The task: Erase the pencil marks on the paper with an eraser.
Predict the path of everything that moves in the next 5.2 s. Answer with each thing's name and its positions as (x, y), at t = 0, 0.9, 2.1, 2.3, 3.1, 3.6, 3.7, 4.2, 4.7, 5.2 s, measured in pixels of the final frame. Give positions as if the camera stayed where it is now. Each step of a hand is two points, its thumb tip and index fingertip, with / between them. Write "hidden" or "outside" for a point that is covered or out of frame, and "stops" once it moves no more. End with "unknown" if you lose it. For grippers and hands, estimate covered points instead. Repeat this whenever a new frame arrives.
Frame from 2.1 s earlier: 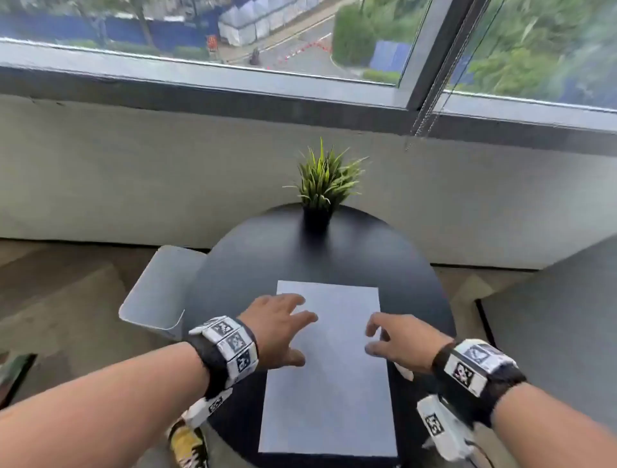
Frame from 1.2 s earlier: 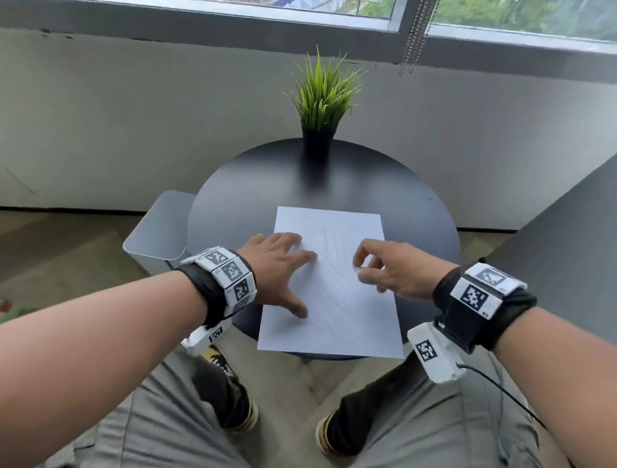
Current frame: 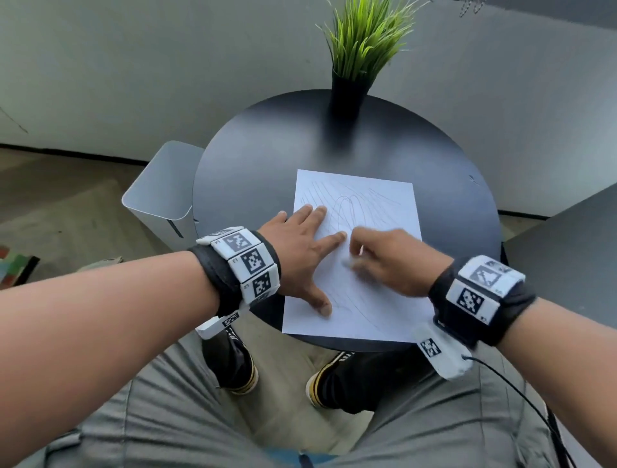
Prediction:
small white eraser: (352, 262) (335, 298) (347, 244) (321, 303) (338, 249) (331, 278) (328, 289) (343, 239) (330, 271) (328, 265)
left hand: (333, 313)/(342, 228) (329, 319)/(341, 227) (323, 314)/(328, 227) (322, 316)/(328, 227) (331, 314)/(333, 226) (331, 314)/(330, 224) stops
right hand: (348, 261)/(359, 257) (337, 296)/(338, 288) (344, 240)/(357, 239) (320, 303)/(326, 293) (336, 248)/(340, 242) (338, 277)/(336, 273) (336, 290)/(330, 286) (344, 237)/(355, 234) (329, 271)/(342, 267) (328, 265)/(340, 259)

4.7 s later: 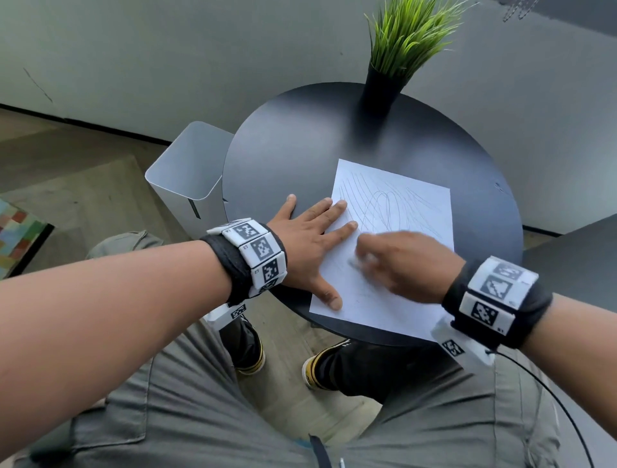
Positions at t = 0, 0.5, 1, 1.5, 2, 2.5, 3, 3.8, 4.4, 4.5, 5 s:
small white eraser: (359, 262) (357, 256) (344, 270) (354, 248) (371, 228) (346, 254) (344, 253) (368, 244) (371, 255) (357, 275) (355, 267)
left hand: (343, 305)/(353, 217) (345, 303)/(352, 216) (345, 305)/(354, 218) (343, 305)/(349, 214) (338, 294)/(345, 215) (336, 298)/(343, 213) (338, 299)/(344, 214) (340, 295)/(350, 216) (343, 300)/(358, 225) stops
right hand: (357, 262)/(367, 260) (355, 256)/(365, 252) (348, 276)/(355, 268) (354, 247)/(366, 244) (369, 227)/(385, 230) (346, 251)/(354, 246) (345, 256)/(352, 250) (366, 243)/(381, 243) (370, 255)/(387, 255) (358, 278)/(371, 277) (360, 269)/(363, 262)

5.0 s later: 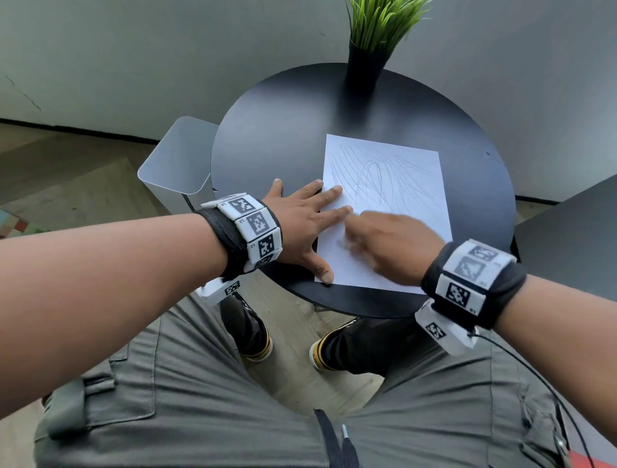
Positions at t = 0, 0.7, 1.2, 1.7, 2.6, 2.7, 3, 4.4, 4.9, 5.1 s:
white paper sheet with pencil marks: (385, 213) (385, 213) (385, 213) (385, 213) (385, 213) (385, 213) (385, 213) (411, 248) (409, 254) (409, 254)
small white eraser: (347, 243) (367, 243) (362, 252) (359, 272) (382, 243) (386, 240) (382, 245) (383, 249) (355, 234) (346, 250)
left hand: (336, 280)/(352, 206) (338, 280)/(362, 217) (339, 279)/(365, 217) (342, 281)/(367, 219) (342, 281)/(374, 221) (345, 281)/(374, 220) (363, 278)/(373, 224) (334, 240)/(332, 209) (350, 280)/(341, 200) (350, 280)/(341, 200)
right hand: (351, 245)/(354, 239) (365, 244)/(380, 243) (363, 250)/(375, 251) (357, 269)/(372, 269) (381, 242)/(396, 245) (385, 237)/(401, 242) (378, 243)/(389, 242) (381, 248)/(396, 249) (357, 233)/(367, 228) (352, 250)/(351, 242)

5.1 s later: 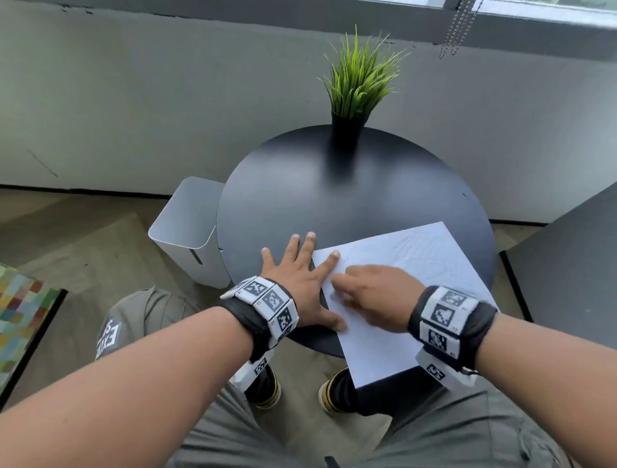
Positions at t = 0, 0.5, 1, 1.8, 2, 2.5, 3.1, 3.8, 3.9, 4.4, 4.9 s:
white paper sheet with pencil marks: (400, 298) (400, 298) (400, 298) (401, 279) stops
small white eraser: (342, 297) (336, 276) (340, 313) (361, 276) (351, 319) (353, 292) (350, 319) (353, 308) (353, 306) (367, 274) (361, 289)
left hand: (348, 326)/(334, 250) (348, 326)/(336, 249) (349, 326)/(334, 249) (356, 339)/(337, 257) (362, 331)/(337, 258) (363, 332)/(345, 258) (361, 336)/(344, 262) (362, 336)/(344, 260) (362, 337)/(345, 261) (361, 336)/(343, 261) (360, 337)/(352, 261)
right hand: (347, 297)/(346, 290) (335, 273)/(338, 267) (350, 312)/(348, 308) (359, 276)/(372, 275) (353, 321)/(355, 319) (355, 294)/(353, 288) (362, 323)/(359, 318) (360, 311)/(363, 305) (357, 308)/(360, 301) (365, 271)/(379, 269) (361, 290)/(370, 287)

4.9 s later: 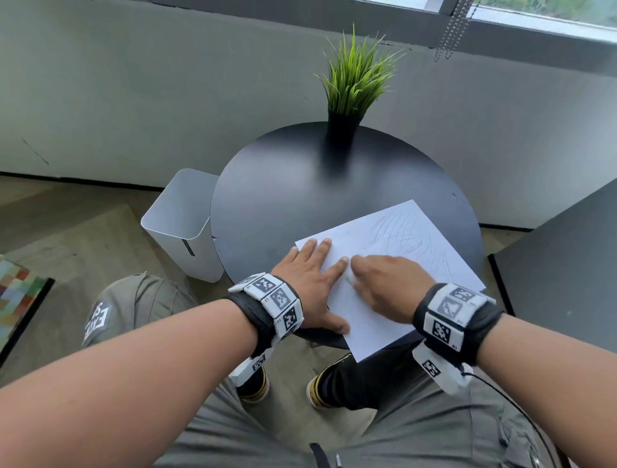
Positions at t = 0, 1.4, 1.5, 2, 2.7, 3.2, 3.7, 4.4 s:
small white eraser: (352, 280) (343, 289) (369, 260) (361, 265) (341, 293) (351, 271) (357, 284) (354, 295)
right hand: (351, 281)/(361, 278) (344, 289)/(346, 284) (367, 258)/(380, 256) (361, 263)/(365, 261) (344, 294)/(346, 292) (352, 271)/(354, 270) (362, 285)/(366, 283) (370, 299)/(365, 296)

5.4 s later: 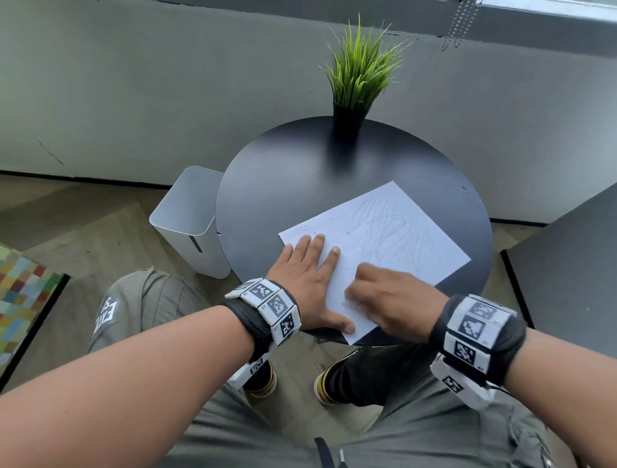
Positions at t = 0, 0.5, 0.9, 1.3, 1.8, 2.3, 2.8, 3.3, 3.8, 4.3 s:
small white eraser: (350, 301) (352, 293) (356, 273) (368, 256) (357, 311) (370, 279) (354, 314) (362, 296) (377, 277) (362, 304)
left hand: (354, 326)/(335, 244) (355, 328)/(336, 245) (352, 328)/(335, 247) (354, 327)/(342, 249) (356, 330)/(354, 253) (356, 330)/(355, 253) (357, 332)/(357, 255) (364, 323)/(354, 257) (362, 326)/(357, 253) (364, 327)/(358, 253)
right hand: (359, 306)/(356, 300) (360, 298)/(357, 292) (358, 274)/(365, 271) (370, 256)/(378, 254) (374, 320)/(371, 315) (376, 281)/(378, 276) (374, 327)/(369, 320) (366, 300)/(362, 291) (385, 282)/(387, 277) (373, 315)/(371, 309)

